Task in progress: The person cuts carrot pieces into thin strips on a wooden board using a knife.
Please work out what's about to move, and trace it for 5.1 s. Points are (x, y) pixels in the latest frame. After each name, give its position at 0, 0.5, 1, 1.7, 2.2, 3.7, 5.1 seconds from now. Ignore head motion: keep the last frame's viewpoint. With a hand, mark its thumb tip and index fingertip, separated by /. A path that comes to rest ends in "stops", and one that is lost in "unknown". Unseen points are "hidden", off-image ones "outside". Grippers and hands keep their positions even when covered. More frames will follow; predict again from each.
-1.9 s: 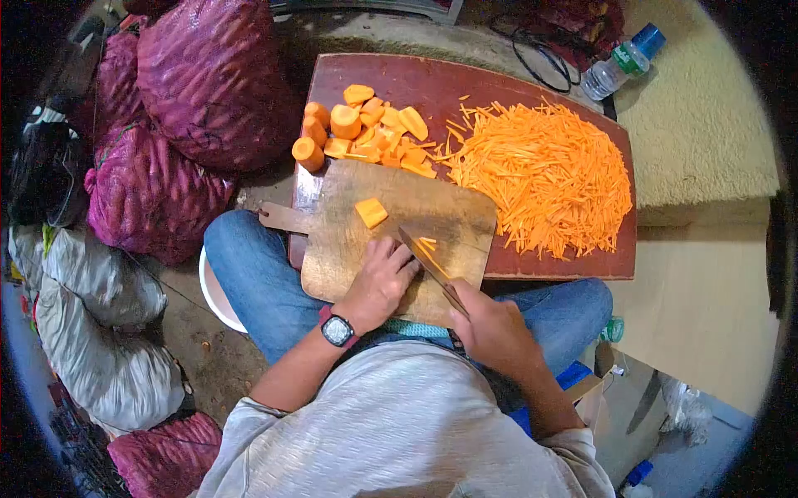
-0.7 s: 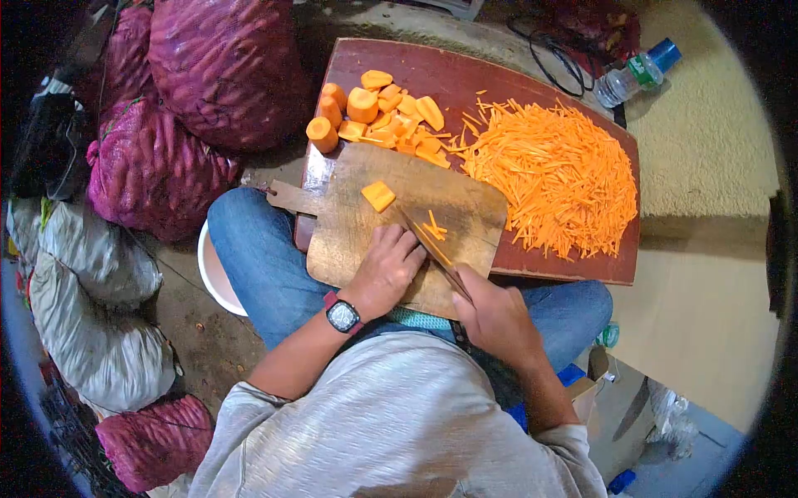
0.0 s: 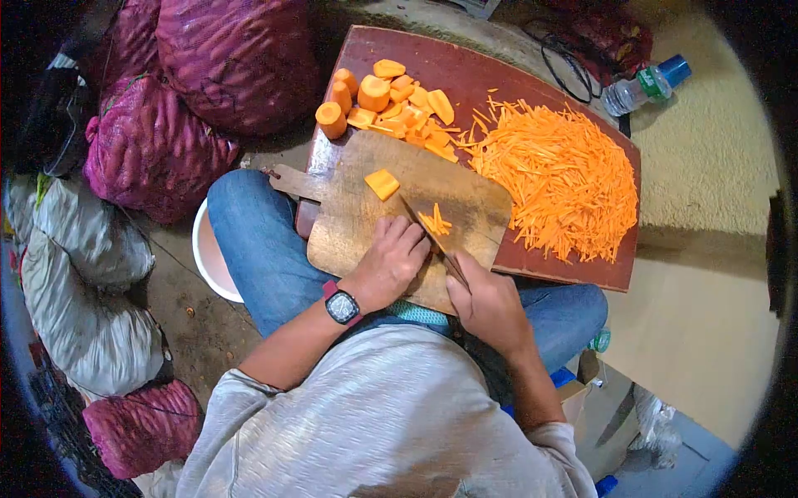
kitchen knife: (435, 240) (440, 249) (447, 267) (441, 253) (444, 263) (437, 249) (526, 215)
square carrot slab: (382, 184) (382, 184) (382, 184) (382, 184) (382, 184) (382, 182) (434, 226)
left hand: (417, 264)/(426, 243) (419, 262)/(425, 242) (415, 266)/(422, 245) (414, 264)/(419, 247) (413, 259)/(416, 248) (379, 199)/(379, 174) (524, 197)/(521, 183)
right hand: (454, 285)/(454, 263) (459, 289)/(461, 268) (464, 305)/(464, 280) (457, 292)/(460, 273) (462, 303)/(461, 277) (470, 289)/(467, 269) (507, 244)/(517, 219)

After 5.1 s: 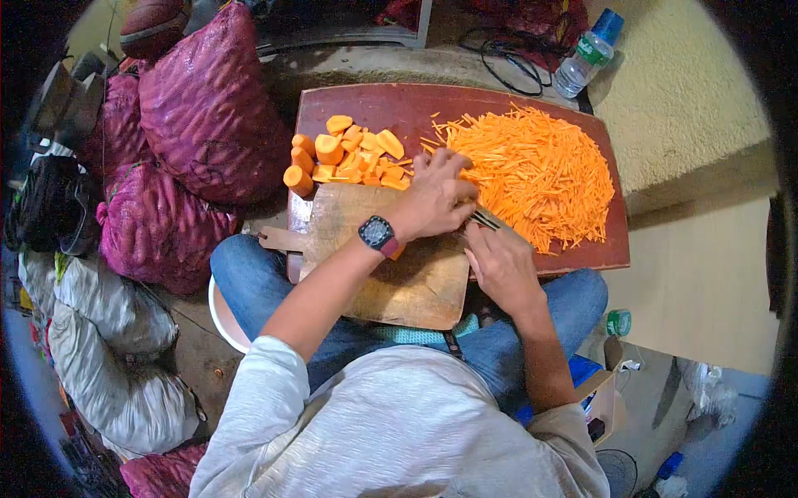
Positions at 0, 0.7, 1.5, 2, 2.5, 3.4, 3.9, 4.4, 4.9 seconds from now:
kitchen knife: (481, 219) (450, 245) (412, 272) (403, 266) (389, 258) (388, 266) (408, 284) (402, 279) (381, 264)
left hand: (475, 203)/(472, 192) (434, 226)/(433, 204) (393, 286)/(392, 262) (391, 290)/(395, 263) (386, 288)/(393, 264) (385, 290)/(392, 266) (383, 291)/(389, 267) stops
right hand: (471, 251)/(473, 226) (455, 278)/(458, 250) (433, 308)/(431, 277) (426, 302)/(427, 279) (413, 297)/(412, 275) (414, 304)/(410, 282) (425, 317)/(424, 290) (424, 319)/(423, 295) (408, 303)/(406, 283)

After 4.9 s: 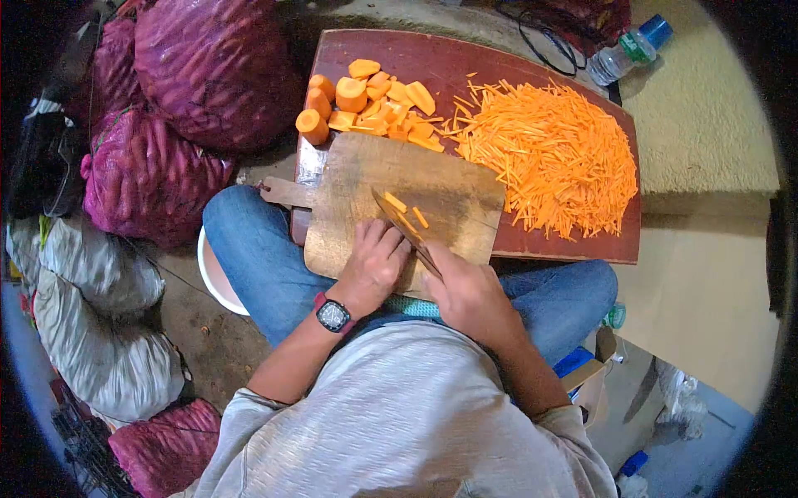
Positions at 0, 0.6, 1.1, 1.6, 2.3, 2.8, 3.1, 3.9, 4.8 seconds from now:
kitchen knife: (407, 232) (431, 258) (436, 266) (423, 254) (433, 263) (414, 244) (420, 252) (448, 212) (536, 145)
left hand: (402, 263)/(410, 238) (398, 262)/(406, 237) (400, 264)/(408, 239) (400, 261)/(408, 235) (398, 263)/(404, 237) (399, 262)/(405, 234) (400, 264)/(404, 238) (398, 246)/(399, 236) (385, 225)/(382, 229)
right hand: (433, 278)/(433, 255) (451, 298)/(450, 273) (456, 309)/(455, 282) (446, 298)/(450, 273) (453, 301)/(452, 278) (436, 284)/(438, 256) (440, 292)/(439, 264) (464, 256)/(466, 230) (545, 181)/(550, 163)

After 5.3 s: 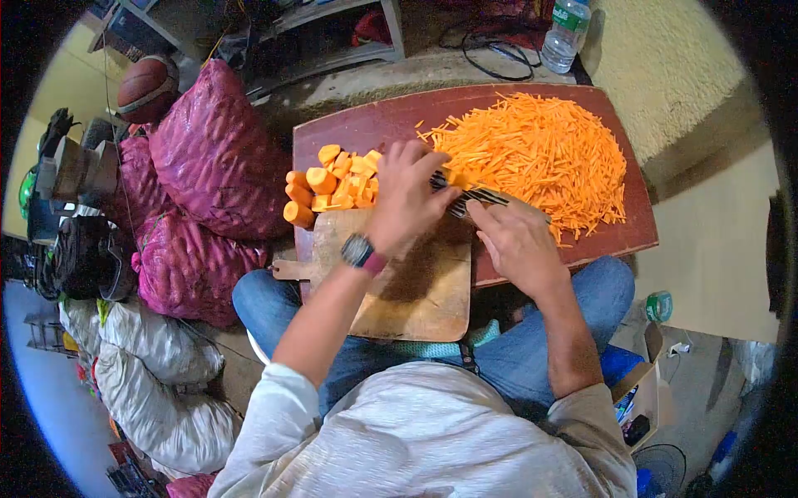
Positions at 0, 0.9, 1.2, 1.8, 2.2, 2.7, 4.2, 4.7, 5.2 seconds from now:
kitchen knife: (474, 199) (466, 217) (435, 233) (430, 234) (420, 248) (377, 273) (399, 286) (375, 275) (377, 278)
long oval carrot slab: (378, 164) (378, 164) (378, 167) (377, 175) (400, 273) (398, 292) hidden hidden hidden
left hand: (455, 187)/(444, 158) (473, 175)/(470, 145) (393, 155)/(390, 136) (372, 179)/(375, 167) (408, 300)/(403, 280) (385, 305)/(385, 283) (393, 313)/(396, 290) stops
right hand: (490, 232)/(476, 204) (478, 248)/(466, 218) (468, 265)/(463, 240) (463, 267)/(460, 243) (448, 271)/(444, 241) (404, 309)/(399, 279) (429, 322)/(427, 300) (406, 312)/(401, 288) (406, 313)/(402, 286)

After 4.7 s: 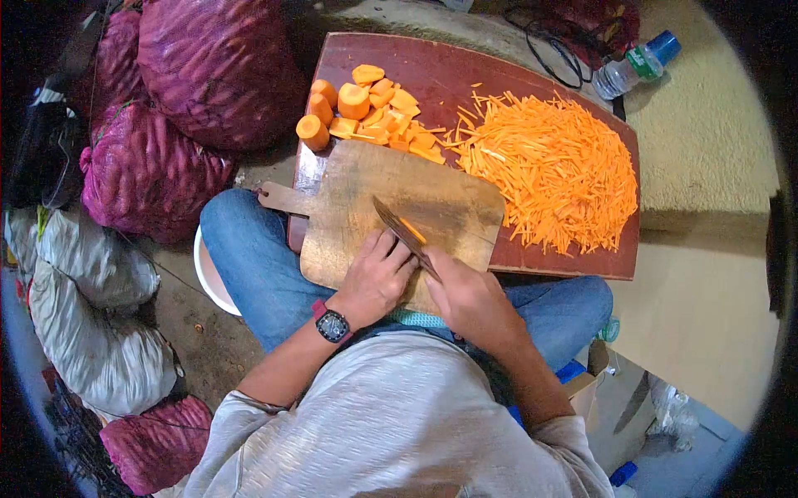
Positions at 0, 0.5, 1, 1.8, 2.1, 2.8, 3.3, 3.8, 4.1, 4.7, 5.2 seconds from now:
kitchen knife: (404, 234) (406, 238) (428, 264) (415, 252) (399, 239) (428, 271) (409, 255) (393, 242) (415, 266) (412, 260) (417, 271)
left hand: (407, 278)/(415, 255) (406, 279)/(415, 257) (406, 279)/(414, 258) (405, 280)/(411, 257) (407, 276)/(412, 257) (401, 276)/(406, 258) (402, 276)/(405, 259) (402, 274)/(406, 257) (401, 275)/(405, 257) (401, 275)/(399, 267) (400, 274)/(397, 270)
right hand: (433, 285)/(430, 256) (434, 286)/(433, 255) (449, 303)/(449, 276) (440, 295)/(440, 269) (426, 286)/(426, 259) (448, 316)/(452, 291) (432, 300)/(433, 274) (422, 292)/(425, 266) (434, 303)/(436, 277) (431, 301)/(432, 273) (439, 309)/(439, 284)

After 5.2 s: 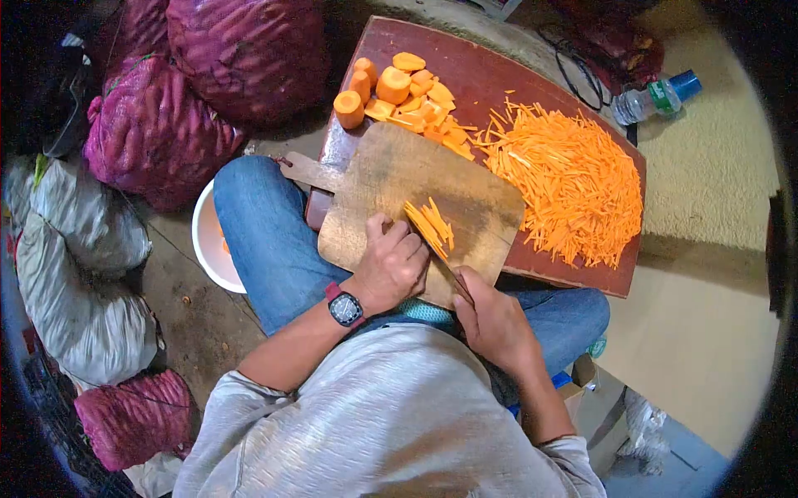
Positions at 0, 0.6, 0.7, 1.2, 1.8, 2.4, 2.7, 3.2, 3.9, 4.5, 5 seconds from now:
kitchen knife: (440, 261) (439, 249) (430, 247) (588, 193) (489, 205) (520, 220) (511, 217) (496, 207) (495, 208) (485, 208) (466, 235)
rounded carrot slab: (408, 61) (408, 61) (408, 61) (408, 61) (408, 61) (408, 61) (408, 61) (416, 61) (433, 71) (438, 199) (444, 228)
left hand: (420, 263)/(419, 258) (412, 243)/(409, 245) (399, 226)/(397, 230) (413, 234)/(408, 235) (418, 231)/(414, 229) (520, 182)/(524, 165) (514, 178)/(521, 154) (419, 75)/(414, 55) (433, 80)/(438, 72) (431, 215)/(441, 184) (418, 245)/(443, 219)
right hand: (458, 301)/(459, 277) (467, 289)/(465, 268) (456, 288)/(454, 272) (589, 229)/(594, 213) (498, 258)/(507, 229) (511, 254)/(518, 226) (508, 249)/(516, 227) (489, 256)/(503, 227) (490, 255)/(500, 226) (490, 268)/(501, 229) (481, 277)/(482, 244)

